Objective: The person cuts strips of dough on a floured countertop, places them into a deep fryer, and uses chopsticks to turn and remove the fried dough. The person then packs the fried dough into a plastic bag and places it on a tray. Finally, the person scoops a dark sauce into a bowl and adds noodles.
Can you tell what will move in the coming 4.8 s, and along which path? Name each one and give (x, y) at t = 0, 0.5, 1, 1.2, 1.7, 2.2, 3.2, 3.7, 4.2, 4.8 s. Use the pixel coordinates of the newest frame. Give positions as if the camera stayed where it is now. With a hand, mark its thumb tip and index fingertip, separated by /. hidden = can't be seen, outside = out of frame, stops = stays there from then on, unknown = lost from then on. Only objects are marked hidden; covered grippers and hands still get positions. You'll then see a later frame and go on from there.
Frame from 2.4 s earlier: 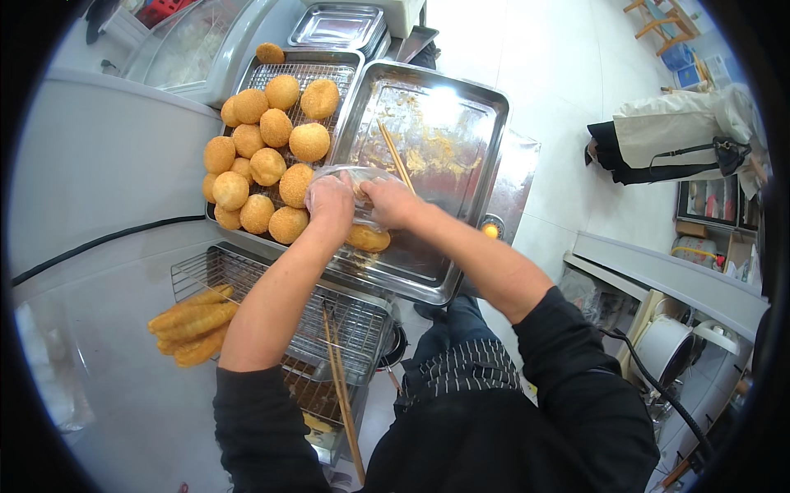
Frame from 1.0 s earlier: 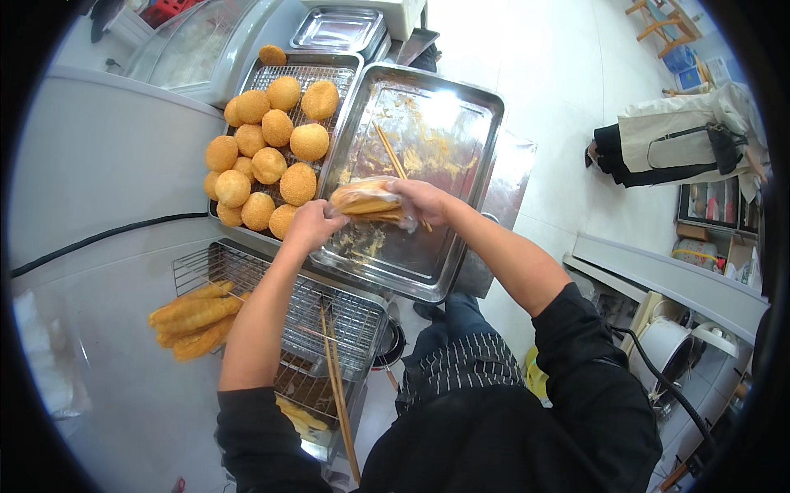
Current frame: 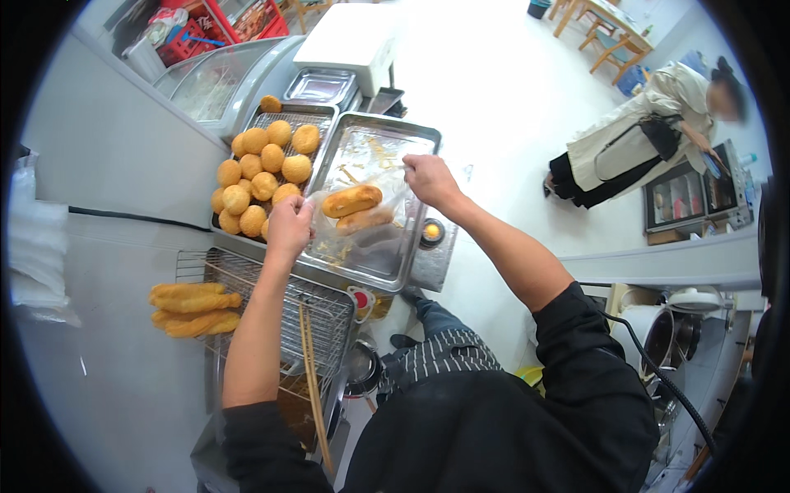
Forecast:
clear plastic bag of fried dough: (357, 210) (458, 170) (458, 182) (457, 180) (451, 167) (389, 127) (350, 44) (355, 46) (343, 41) (343, 41)
long wooden chopsticks: (312, 382) (312, 382) (312, 382) (312, 382) (312, 382) (312, 382) (312, 382) (312, 382) (312, 382) (266, 302)
left hand: (314, 202)/(314, 212) (445, 174)/(446, 172) (452, 193)/(449, 189) (451, 190)/(449, 186) (446, 148)/(446, 138) (376, 89)/(369, 80) (429, 317)/(432, 318) (472, 368)/(474, 370) (470, 395)/(474, 392) (470, 470)/(474, 467)
right hand: (408, 169)/(406, 168) (462, 119)/(463, 127) (450, 140)/(446, 139) (448, 142)/(446, 142) (445, 149)/(446, 141) (384, 77)/(376, 80) (349, 17)/(351, 21) (346, 23)/(351, 20) (331, 289)/(292, 277) (264, 341)/(277, 331)

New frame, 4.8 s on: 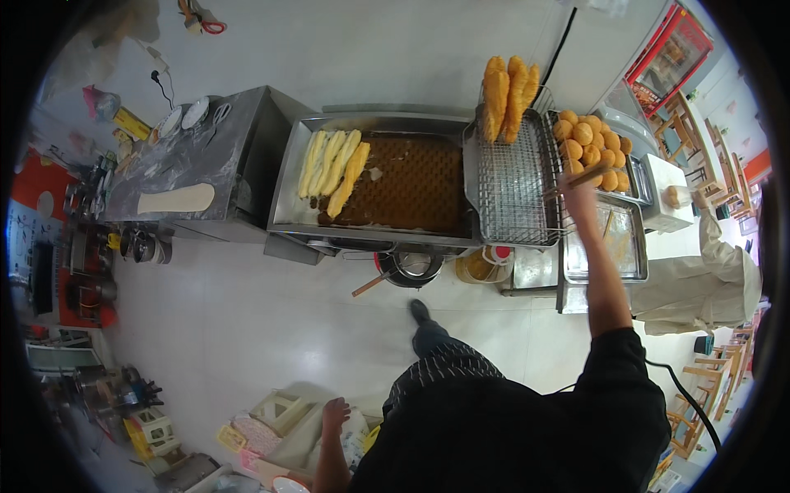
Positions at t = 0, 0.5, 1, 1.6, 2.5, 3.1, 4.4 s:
long wooden chopsticks: (585, 177) (393, 170) (409, 196) (375, 193) (373, 210) (422, 220) (395, 224)
golden dough stick: (341, 161) (341, 161) (363, 172) (401, 173) stops
pale yellow dough stick: (326, 163) (326, 163) (326, 163) (337, 166) (374, 178) stops
pale yellow dough stick: (310, 164) (310, 164) (310, 164) (310, 164) (310, 163) (334, 177) (334, 177)
left hand: (342, 400)/(346, 402) (266, 300)/(269, 298) (235, 319)/(238, 318) (215, 280)/(218, 285) (219, 292)/(222, 295) (251, 243)/(254, 246) (255, 277)/(252, 271)
right hand: (560, 176)/(563, 186) (369, 155)/(369, 163) (393, 178)/(388, 185) (362, 173)/(357, 179) (359, 188)/(356, 190) (404, 203)/(407, 214) (378, 213)/(384, 222)

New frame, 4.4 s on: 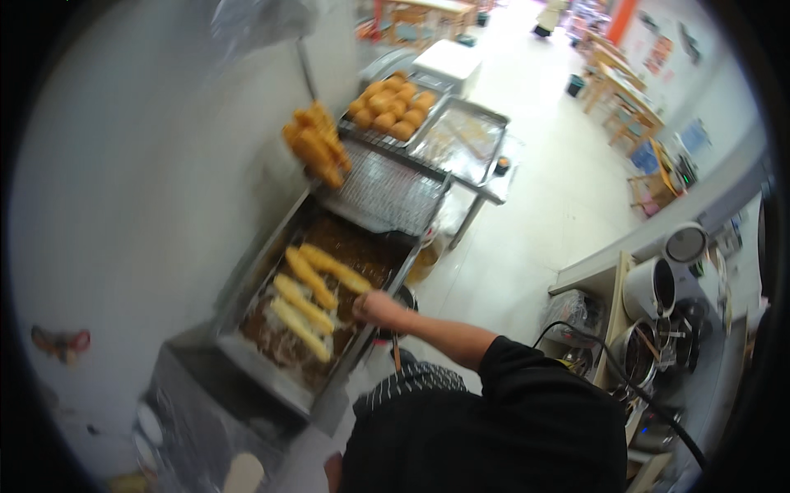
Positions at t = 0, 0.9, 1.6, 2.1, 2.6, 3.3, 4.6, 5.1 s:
long wooden chopsticks: (368, 304) (417, 250) (351, 279) (352, 256) (357, 262) (338, 289) (327, 329) (331, 305)
golden-brown dough stick: (334, 269) (333, 257) (328, 251) stops
golden dough stick: (310, 277) (310, 277) (311, 281) (311, 275) (305, 280) (289, 298) stops
pale yellow dough stick: (300, 329) (300, 329) (300, 329) (300, 329) (300, 329) (300, 329) (260, 367) (243, 352)
left hand: (348, 455)/(340, 456) (343, 453)/(346, 452) (354, 460)/(356, 459) (360, 465)/(362, 465) (357, 461)/(360, 461) (347, 468)/(350, 467) (274, 437)/(280, 446) (273, 437)/(278, 447)
right hand: (356, 312)/(365, 312) (404, 243)/(403, 247) (332, 276)/(334, 277) (342, 253)/(342, 252) (344, 259)/(345, 260) (325, 283)/(327, 284) (315, 326)/(317, 329) (325, 295)/(324, 300)

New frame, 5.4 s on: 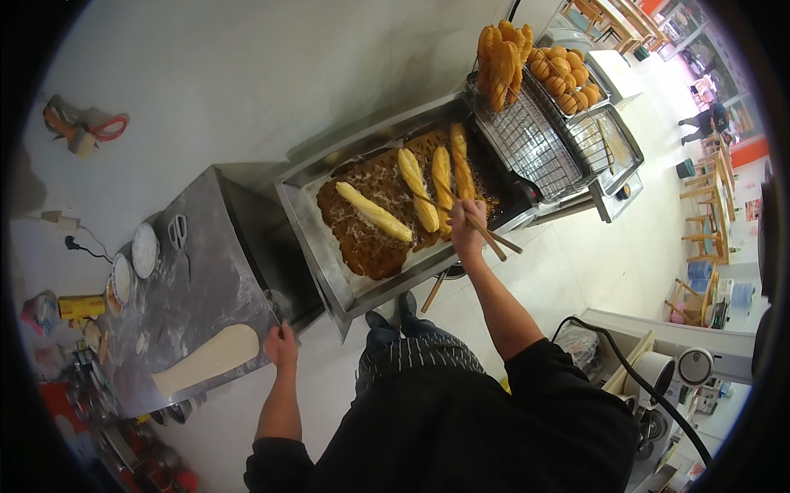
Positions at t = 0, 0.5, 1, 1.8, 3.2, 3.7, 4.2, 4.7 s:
long wooden chopsticks: (469, 222) (479, 213) (474, 209) (483, 209) (474, 214) (471, 213) (399, 227) (434, 230)
pale yellow dough stick: (374, 212) (374, 212) (374, 212) (374, 212) (374, 212) (374, 212) (337, 235) (351, 220)
right hand: (457, 203)/(458, 206) (481, 200)/(476, 201) (466, 198)/(464, 201) (484, 198)/(479, 202) (471, 201)/(468, 203) (468, 199)/(467, 198) (385, 224)/(387, 230) (423, 218)/(420, 221)

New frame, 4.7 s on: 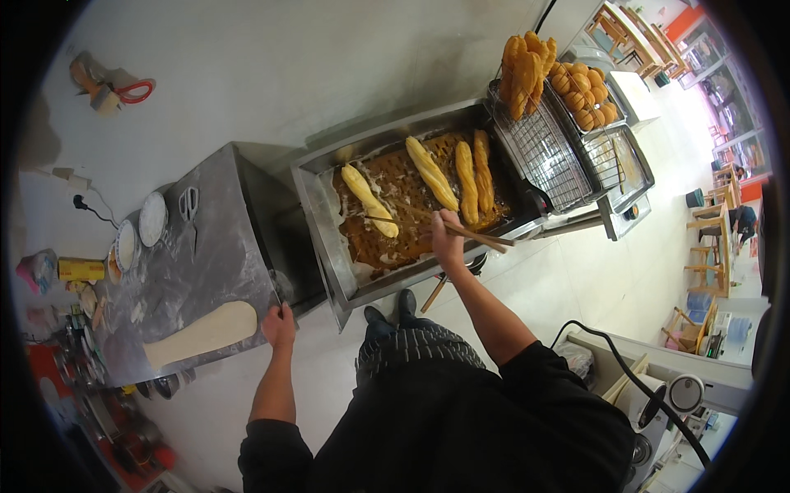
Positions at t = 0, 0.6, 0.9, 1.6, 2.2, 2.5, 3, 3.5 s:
long wooden chopsticks: (444, 227) (451, 243) (456, 211) (467, 210) (459, 217) (473, 210) (488, 205) (458, 218)
pale yellow dough stick: (369, 201) (391, 200) (389, 204) (391, 203) (396, 199) (390, 195) (380, 194) (375, 198)
right hand: (435, 214)/(431, 217) (429, 224)/(431, 227) (461, 200)/(455, 205) (470, 201)/(464, 200) (454, 205)/(450, 211) (477, 198)/(470, 201) (479, 192)/(472, 197) (468, 204)/(465, 206)

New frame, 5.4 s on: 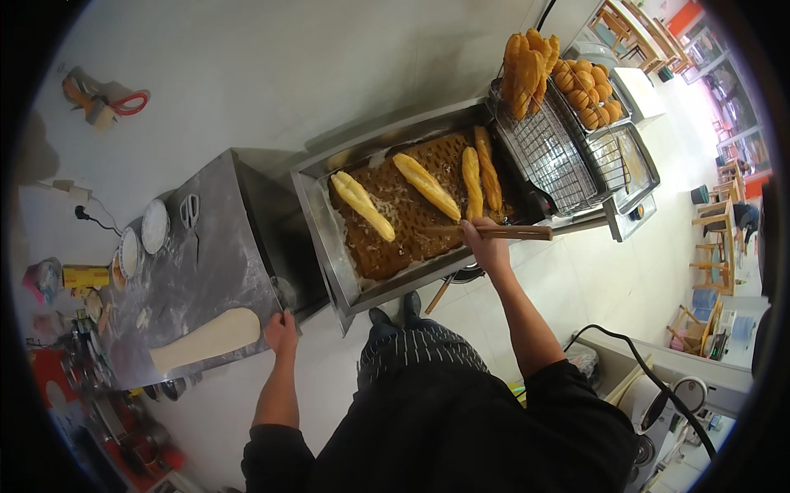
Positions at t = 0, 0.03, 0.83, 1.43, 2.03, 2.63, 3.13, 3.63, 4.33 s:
long wooden chopsticks: (484, 232) (482, 230) (439, 218) (421, 223) (420, 227) (449, 229) (452, 228) (448, 233) (477, 221)
pale yellow dough stick: (427, 186) (427, 186) (427, 186) (427, 186) (427, 186) (427, 186) (427, 186) (427, 186) (408, 212)
right hand: (462, 226)/(466, 235) (461, 224)/(465, 233) (424, 207)/(421, 213) (409, 214)/(410, 214) (419, 216)/(420, 215) (450, 217)/(444, 222) (448, 217)/(443, 220) (447, 220)/(441, 223) (468, 209)/(467, 213)

